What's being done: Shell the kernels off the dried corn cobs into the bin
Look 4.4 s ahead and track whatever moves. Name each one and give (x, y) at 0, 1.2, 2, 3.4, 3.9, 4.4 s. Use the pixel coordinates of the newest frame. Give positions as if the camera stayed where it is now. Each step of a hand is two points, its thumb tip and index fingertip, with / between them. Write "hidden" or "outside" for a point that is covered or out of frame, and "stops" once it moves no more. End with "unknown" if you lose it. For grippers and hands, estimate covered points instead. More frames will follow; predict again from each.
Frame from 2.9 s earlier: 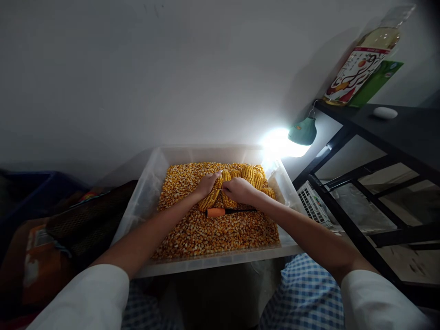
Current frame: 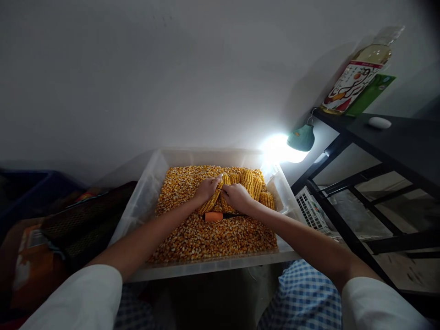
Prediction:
dried yellow corn cob: (212, 197) (209, 197) (211, 201) (213, 204) (213, 206) (213, 202)
left hand: (219, 178)/(220, 187) (216, 176)/(219, 181) (224, 182)/(224, 191) (229, 189)/(228, 195) (227, 192)/(223, 199) (225, 189)/(221, 194)
right hand: (224, 191)/(226, 193) (224, 186)/(226, 189) (226, 193)/(231, 195) (234, 193)/(239, 196) (232, 199)/(234, 200) (232, 195)/(234, 197)

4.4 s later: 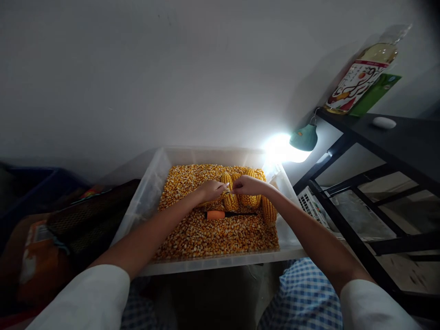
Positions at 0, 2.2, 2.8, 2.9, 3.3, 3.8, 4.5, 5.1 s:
dried yellow corn cob: (214, 200) (211, 191) (209, 188) stops
small green-handled pick: hidden (230, 181) (229, 179) (228, 179) (222, 188) hidden hidden hidden
left hand: (227, 187)/(223, 193) (218, 168)/(222, 178) (215, 164)/(221, 174) (212, 162)/(219, 172) (214, 166)/(216, 175) (212, 164)/(215, 173) (204, 163)/(209, 171) (204, 163)/(209, 170)
right hand: (233, 193)/(236, 195) (227, 182)/(229, 185) (227, 181)/(229, 184) (227, 181)/(227, 184) (222, 189)/(221, 190) (219, 196)/(224, 197) stops

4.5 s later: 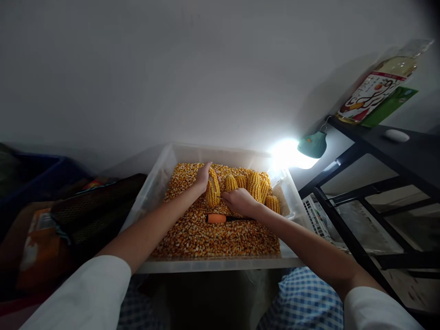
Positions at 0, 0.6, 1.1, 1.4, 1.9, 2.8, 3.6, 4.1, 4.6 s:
left hand: (211, 163)/(216, 170) (211, 163)/(216, 170) (212, 164)/(216, 170) (216, 166)/(219, 173) (215, 167)/(219, 173) (218, 171)/(222, 179) (211, 167)/(215, 172) (210, 166)/(214, 170) unknown

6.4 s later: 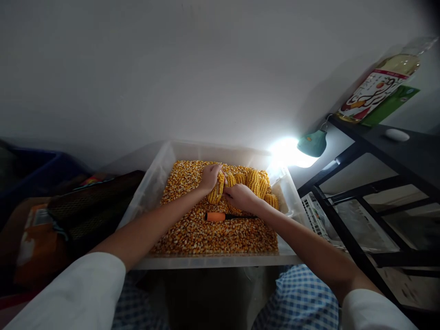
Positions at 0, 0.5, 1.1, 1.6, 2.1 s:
orange-handled screwdriver: (224, 217) (224, 217) (241, 184) (247, 170) (246, 174)
left hand: (222, 166)/(225, 175) (206, 159)/(210, 164) (215, 164)/(219, 170) (219, 165)/(224, 172) (222, 166)/(226, 174)
right hand: (225, 195)/(228, 197) (218, 198)/(221, 194) (248, 162)/(248, 165) (258, 156)/(260, 154) (252, 166)/(254, 157)

